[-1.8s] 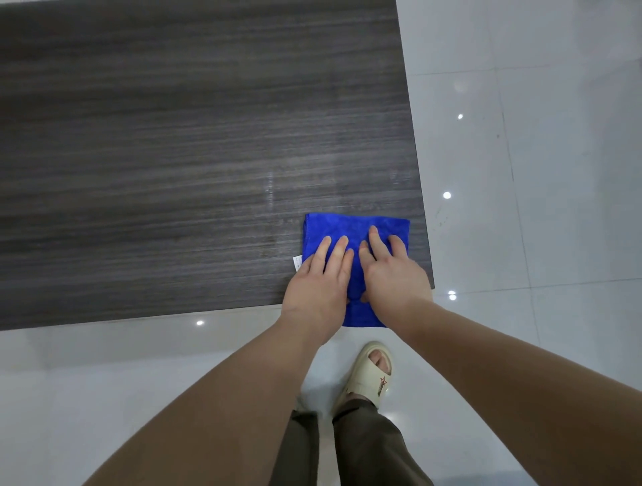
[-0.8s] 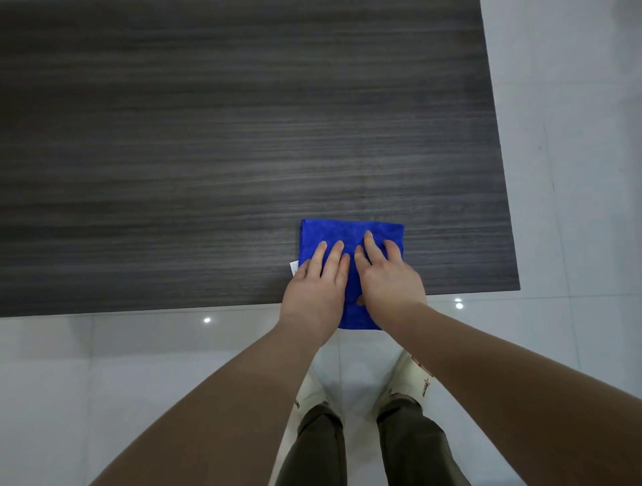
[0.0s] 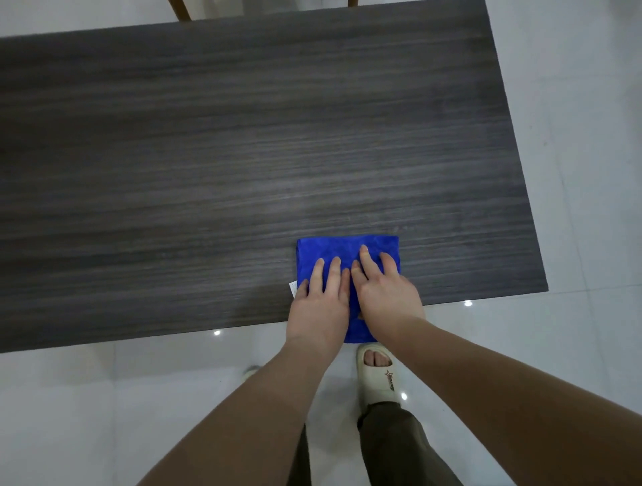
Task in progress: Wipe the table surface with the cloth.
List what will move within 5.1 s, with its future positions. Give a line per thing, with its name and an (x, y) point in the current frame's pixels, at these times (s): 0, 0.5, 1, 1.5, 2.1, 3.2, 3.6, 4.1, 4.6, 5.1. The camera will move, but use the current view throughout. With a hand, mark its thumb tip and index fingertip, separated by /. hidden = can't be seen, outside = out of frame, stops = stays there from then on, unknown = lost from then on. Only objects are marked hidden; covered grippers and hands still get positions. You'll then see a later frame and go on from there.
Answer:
blue folded cloth: (349, 289) (299, 294) (255, 300) (220, 305) (200, 307) (100, 319) (43, 327) (39, 326) (3, 330) outside
left hand: (338, 308)/(343, 262) (286, 309)/(295, 266) (246, 319)/(250, 272) (210, 323)/(216, 276) (184, 329)/(200, 280) (84, 339)/(99, 292) (31, 348)/(43, 299) (29, 345)/(43, 298) outside/(8, 304) outside
right hand: (360, 299)/(354, 253) (310, 305)/(307, 258) (264, 306)/(262, 263) (228, 309)/(227, 269) (208, 316)/(211, 272) (107, 328)/(111, 287) (48, 335)/(51, 293) (45, 340)/(46, 292) (6, 347)/(10, 299) outside

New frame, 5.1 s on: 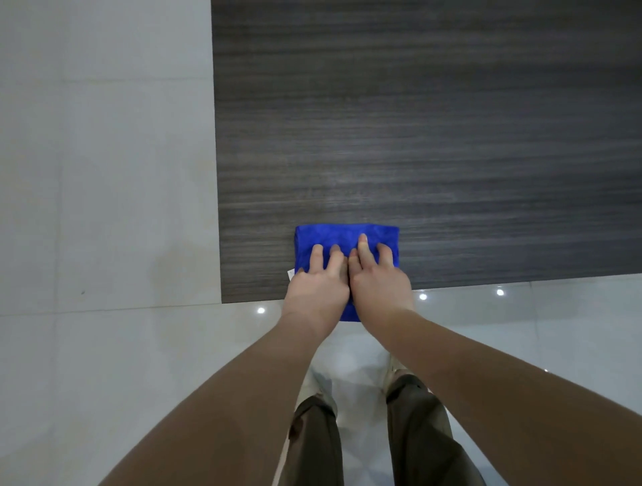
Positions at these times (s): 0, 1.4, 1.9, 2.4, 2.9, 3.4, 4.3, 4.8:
blue folded cloth: (347, 273) (254, 270) (253, 235) (303, 222) (365, 217) (417, 215) (493, 208) (494, 207)
left hand: (339, 288)/(343, 248) (248, 280)/(251, 237) (248, 246)/(251, 195) (298, 233)/(302, 183) (362, 226)/(366, 181) (410, 225)/(418, 182) (489, 215)/(494, 176) (492, 204)/(494, 174)
right hand: (359, 284)/(354, 241) (256, 273)/(260, 231) (257, 240)/(259, 194) (311, 217)/(310, 179) (376, 217)/(374, 175) (432, 216)/(429, 174) (508, 207)/(502, 169) (500, 204)/(498, 168)

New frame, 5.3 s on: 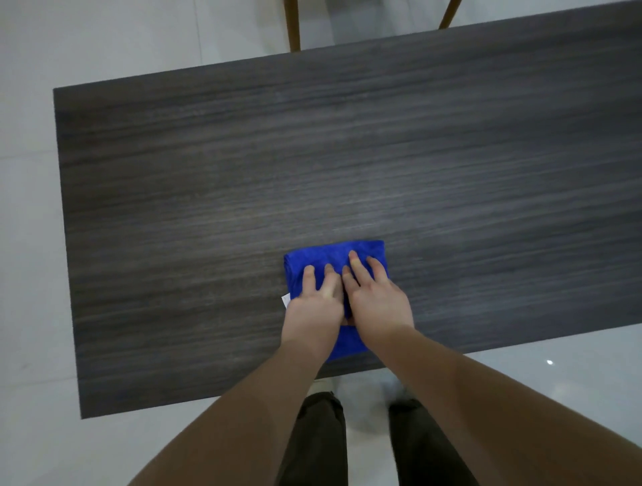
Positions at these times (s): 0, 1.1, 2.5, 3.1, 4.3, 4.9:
blue folded cloth: (340, 301) (444, 292) (469, 284) (474, 282) (546, 250) (620, 238)
left hand: (329, 335)/(323, 293) (443, 311)/(436, 248) (477, 311)/(464, 240) (484, 309)/(471, 239) (573, 283)/(537, 209) (638, 266)/(615, 194)
right hand: (337, 309)/(343, 258) (454, 298)/(457, 247) (473, 317)/(484, 239) (482, 316)/(489, 238) (550, 286)/(556, 206) (627, 271)/(632, 193)

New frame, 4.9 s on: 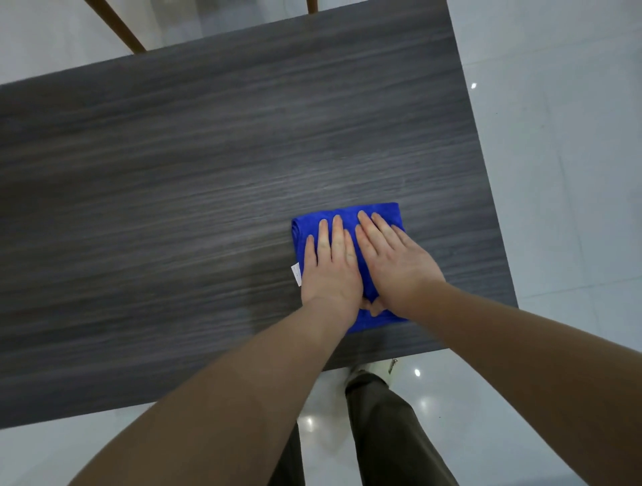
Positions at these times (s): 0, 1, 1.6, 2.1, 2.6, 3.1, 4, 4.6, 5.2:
blue folded cloth: (352, 269) (469, 229) (461, 209) (404, 214) (304, 230) (228, 243) (131, 258) (125, 259) (125, 259)
left hand: (377, 297)/(344, 221) (491, 264)/(462, 181) (467, 239)/(447, 158) (407, 241)/(387, 163) (306, 261)/(285, 182) (233, 275)/(207, 198) (139, 287)/(108, 213) (136, 273)/(109, 211) (134, 277)/(102, 212)
right hand: (361, 304)/(359, 219) (473, 269)/(477, 178) (470, 253)/(467, 159) (413, 255)/(403, 163) (315, 269)/(299, 181) (242, 283)/(219, 196) (148, 295)/(121, 212) (110, 278)/(115, 207) (116, 275)/(116, 207)

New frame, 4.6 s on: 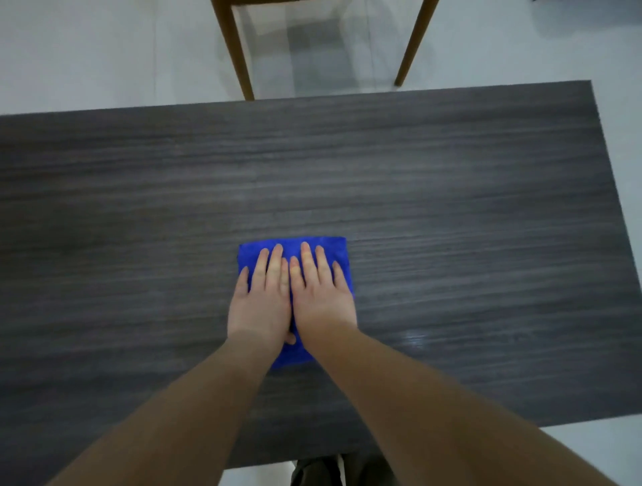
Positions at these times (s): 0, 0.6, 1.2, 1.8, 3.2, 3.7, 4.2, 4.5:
blue folded cloth: (295, 302) (296, 302) (297, 301) (294, 300) (257, 305) (189, 317) (121, 326) (83, 328)
left hand: (293, 315)/(284, 251) (292, 320)/(282, 253) (297, 325)/(283, 251) (296, 324)/(282, 252) (262, 337)/(246, 256) (196, 347)/(174, 267) (129, 356)/(104, 276) (88, 359)/(65, 278)
right hand: (281, 321)/(295, 248) (284, 318)/(296, 248) (292, 328)/(295, 250) (307, 337)/(295, 252) (263, 332)/(259, 256) (188, 350)/(191, 266) (120, 357)/(118, 274) (85, 361)/(77, 278)

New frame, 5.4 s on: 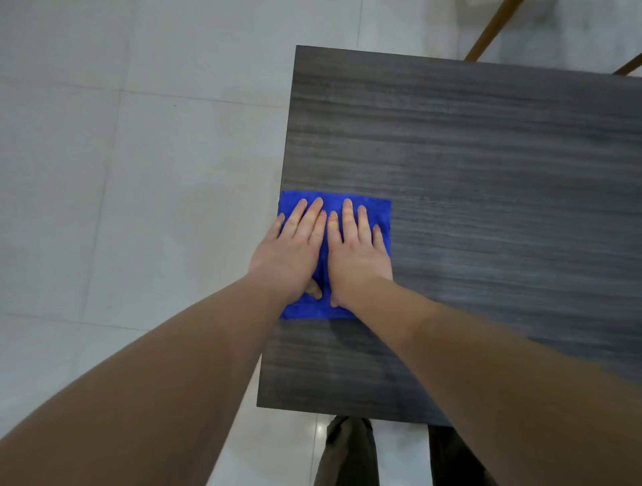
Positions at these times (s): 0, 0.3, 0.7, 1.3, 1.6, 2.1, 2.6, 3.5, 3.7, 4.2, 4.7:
blue folded cloth: (333, 257) (317, 250) (312, 226) (335, 218) (368, 215) (448, 221) (514, 228) (637, 232) stops
left hand: (324, 287)/(321, 205) (307, 282)/(306, 199) (302, 259)/(304, 175) (328, 250)/(332, 168) (361, 247)/(365, 165) (436, 252)/(446, 171) (497, 259)/(513, 180) (618, 267)/(635, 184) (616, 266)/(634, 183) (627, 263)/(638, 182) (629, 253)/(640, 179)
right hand: (324, 289)/(337, 208) (304, 282)/(321, 201) (310, 269)/(317, 178) (335, 260)/(346, 168) (371, 259)/(379, 165) (449, 264)/(462, 170) (516, 271)/(534, 179) (639, 277)/outside (638, 276)/outside (636, 275)/outside (636, 266)/outside

